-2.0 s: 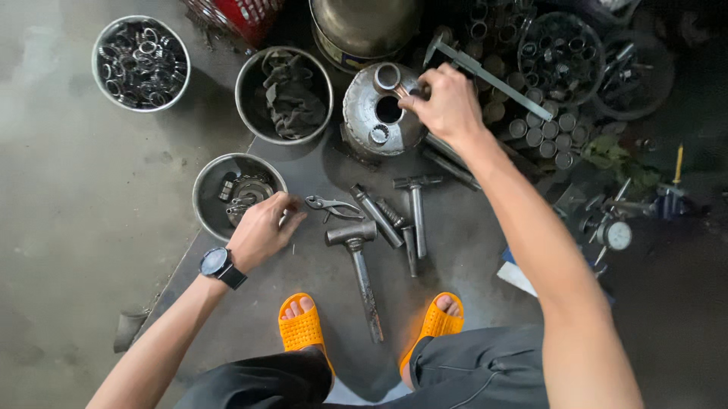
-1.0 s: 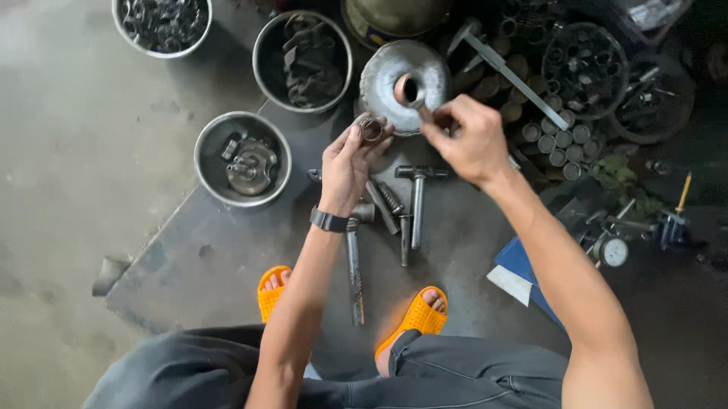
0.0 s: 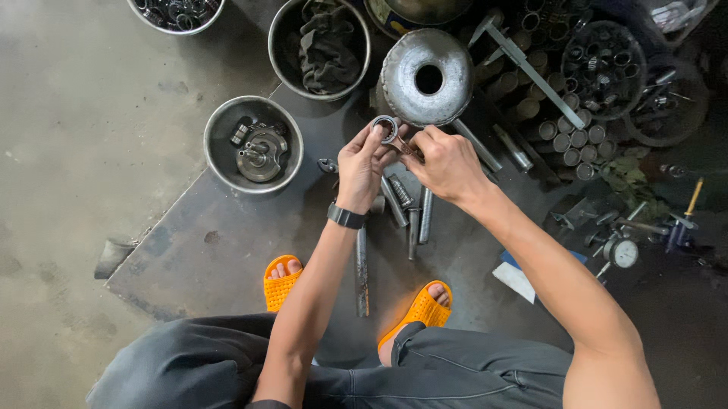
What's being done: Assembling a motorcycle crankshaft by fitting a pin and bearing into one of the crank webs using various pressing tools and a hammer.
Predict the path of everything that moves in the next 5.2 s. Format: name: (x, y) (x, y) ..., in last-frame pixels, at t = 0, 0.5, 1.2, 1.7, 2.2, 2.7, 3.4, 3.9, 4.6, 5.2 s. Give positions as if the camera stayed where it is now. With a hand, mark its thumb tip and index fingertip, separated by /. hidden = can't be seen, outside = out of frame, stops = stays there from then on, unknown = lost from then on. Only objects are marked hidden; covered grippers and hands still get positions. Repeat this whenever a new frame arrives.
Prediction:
copper-coloured connecting rod: (398, 142) (241, 205) (277, 214) (272, 221) stops
large steel hammer: (362, 252) (362, 252) (362, 252) (366, 234) (389, 251) (480, 245) stops
small steel hammer: (427, 208) (427, 208) (427, 208) (427, 208) (427, 208) (427, 208) (427, 208) (428, 190) (401, 227) (403, 227)
steel pliers: (329, 168) (329, 168) (329, 168) (329, 168) (329, 168) (329, 168) (329, 168) (347, 174) stops
long stepped steel punch: (394, 202) (394, 202) (394, 202) (394, 202) (394, 202) (394, 202) (394, 202) (394, 202) (367, 245) (369, 247)
short dark steel punch: (413, 234) (413, 234) (413, 234) (413, 234) (413, 234) (413, 234) (413, 234) (413, 234) (381, 254) (383, 255)
long shiny steel tube: (478, 145) (478, 145) (478, 145) (478, 145) (478, 145) (478, 145) (478, 145) (478, 145) (478, 145) (479, 122)
dark steel tube: (473, 162) (473, 162) (473, 162) (473, 162) (473, 162) (473, 162) (473, 162) (473, 162) (473, 162) (473, 143)
left hand: (383, 131)/(386, 121) (273, 166)/(270, 162) (280, 215)/(286, 209) (288, 269)/(290, 256) (332, 276)/(337, 268) (327, 276)/(332, 271) (350, 235)/(349, 232) (363, 195)/(358, 171) (364, 237)/(374, 207) (386, 217)/(382, 198)
right hand: (405, 162)/(415, 153) (384, 69)/(387, 73) (428, 116)/(425, 113) (352, 253)/(380, 245) (386, 269)/(399, 267) (470, 263)/(484, 269) (450, 231)/(455, 227) (422, 205)/(432, 204) (395, 246)/(404, 244) (464, 139)/(469, 144)

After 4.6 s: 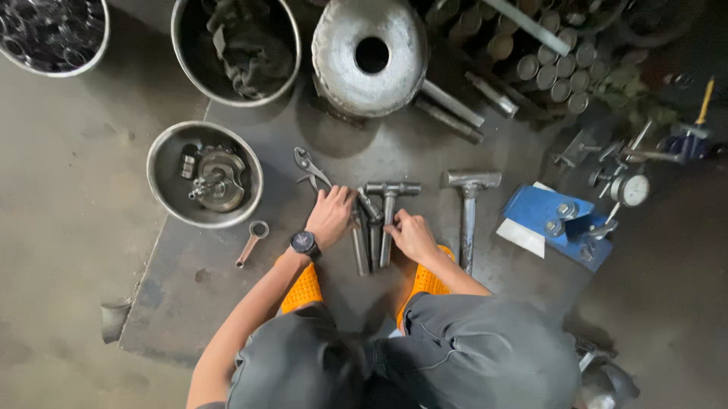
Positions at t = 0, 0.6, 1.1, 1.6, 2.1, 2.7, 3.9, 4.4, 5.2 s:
round steel stand with centre hole: (371, 56) (371, 56) (371, 56) (371, 59) (374, 86) (382, 97) (370, 133) stops
crank web with shaft: (218, 181) (218, 181) (218, 181) (218, 181) (218, 181) (218, 181) (218, 181) (219, 183) (169, 187)
long shiny steel tube: (453, 105) (445, 77) (462, 103) hidden hidden (474, 114) stops
dark steel tube: (448, 120) (443, 105) (465, 123) stops
left hand: (354, 232)/(356, 198) (368, 214)/(359, 194) (356, 229)/(351, 213) (355, 236)/(353, 220) (350, 245)/(350, 232) (340, 138)/(361, 126) (324, 260)/(311, 231) (230, 205)/(196, 194) (178, 183)/(157, 193)
right hand: (388, 233)/(396, 226) (432, 101)/(440, 104) (444, 117)/(459, 116) (368, 70)/outside (382, 73)/(394, 43) (388, 105)/(437, 101) (438, 235)/(438, 233) (434, 244)/(436, 229) (426, 241)/(442, 224)

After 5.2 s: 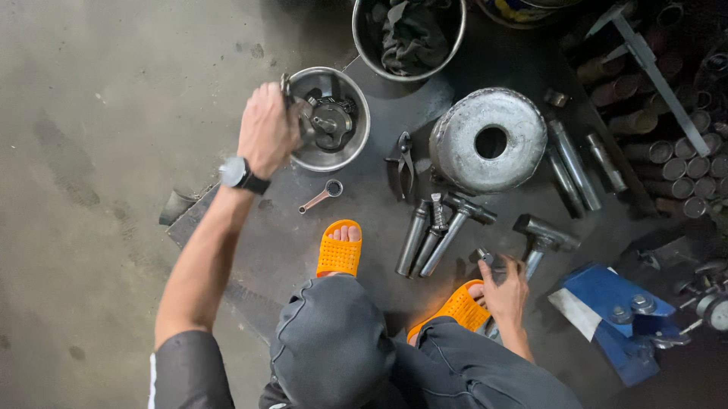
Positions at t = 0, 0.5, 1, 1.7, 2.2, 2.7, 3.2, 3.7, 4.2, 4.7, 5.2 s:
crank web with shaft: (291, 111) (320, 110) (500, 217) (559, 154) (502, 146) (523, 151) (515, 155) (512, 152) (518, 157) (512, 149) (512, 149)
thin steel pin punch: hidden hidden hidden hidden hidden hidden hidden (635, 220) (638, 228) (434, 269) (399, 218)
left hand: (304, 110)/(283, 110) (318, 118)/(311, 104) (490, 237)/(503, 218) (378, 193)/(380, 169) (402, 204)/(408, 182) (482, 188)/(500, 132) (483, 186)/(509, 119) (482, 186)/(504, 121) (485, 187)/(507, 124) (423, 279)/(437, 252) (406, 228)/(414, 226)
right hand: (480, 268)/(500, 260) (525, 270)/(507, 272) (529, 235)/(490, 212) (511, 195)/(576, 134) (471, 182)/(505, 131) (499, 195)/(561, 145) (630, 232)/(643, 231) (645, 222)/(658, 222) (622, 232)/(611, 231) (439, 275)/(431, 273) (441, 230)/(444, 222)

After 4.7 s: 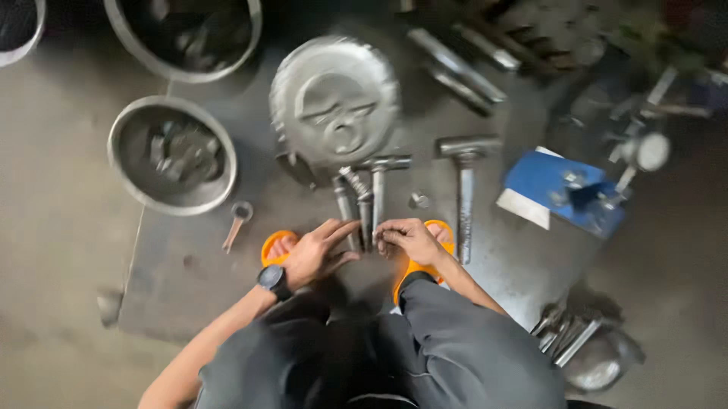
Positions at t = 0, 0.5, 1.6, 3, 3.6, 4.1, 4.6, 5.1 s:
ribbed steel punch: (356, 183) (357, 178) (371, 218) (372, 253) stops
thin steel pin punch: (377, 236) (304, 217) (308, 214) (345, 85) stops
left hand: (359, 262)/(360, 230) (316, 223)/(323, 216) (305, 221)/(321, 212) (353, 107)/(347, 106) stops
right hand: (384, 240)/(376, 241) (364, 196)/(365, 186) (341, 255)/(353, 226) (364, 272)/(363, 257) stops

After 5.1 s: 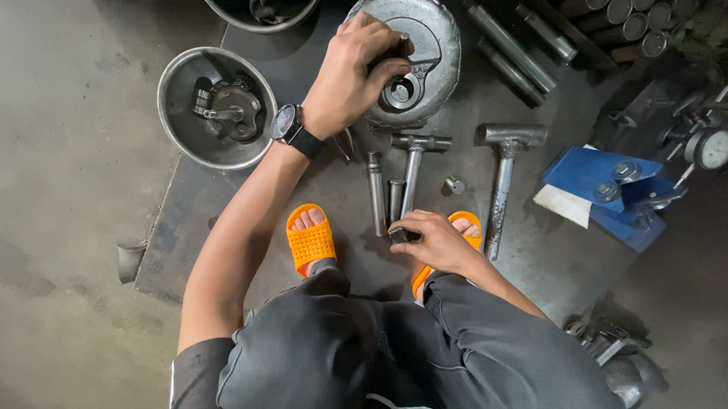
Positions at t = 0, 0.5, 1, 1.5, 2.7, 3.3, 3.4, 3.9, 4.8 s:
ribbed steel punch: (400, 234) (475, 72) (427, 44) (499, 57) (467, 107) stops
crank web with shaft: (408, 64) (408, 64) (408, 64) (408, 64) (408, 64) (408, 64) (408, 64) (394, 66) hidden
thin steel pin punch: (404, 42) (405, 56) (404, 63) (373, 79) hidden hidden hidden hidden hidden
left hand: (412, 66)/(404, 60) (412, 74)/(409, 58) (400, 78)/(412, 62) (391, 91)/(391, 75) (390, 206)/(390, 200) (397, 205)/(397, 204) (400, 210)/(390, 207) (333, 134)/(342, 138) unknown
right hand: (390, 254)/(389, 237) (464, 72)/(472, 53) (407, 56)/(422, 26) (490, 61)/(510, 35) (646, 83)/(662, 71) (498, 143)/(503, 139) (462, 150)/(491, 118) (380, 123)/(388, 32) outside

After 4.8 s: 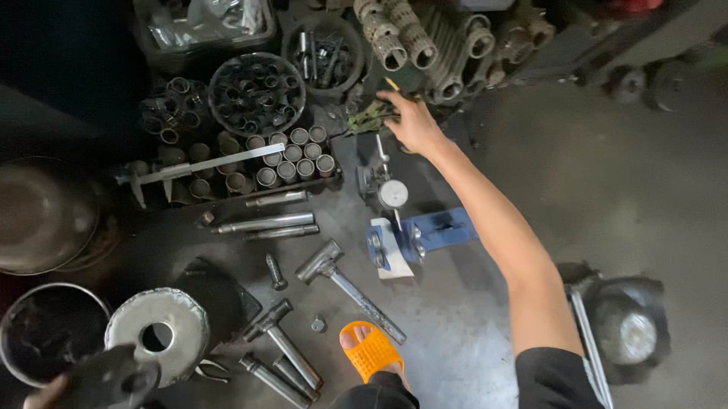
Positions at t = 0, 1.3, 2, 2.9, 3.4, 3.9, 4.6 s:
right hand: (386, 126)/(377, 99) (405, 119)/(398, 114) (402, 115)/(397, 114) (400, 116)/(394, 117) (399, 116)/(394, 117) (400, 117)/(397, 118) (406, 124)/(398, 120)

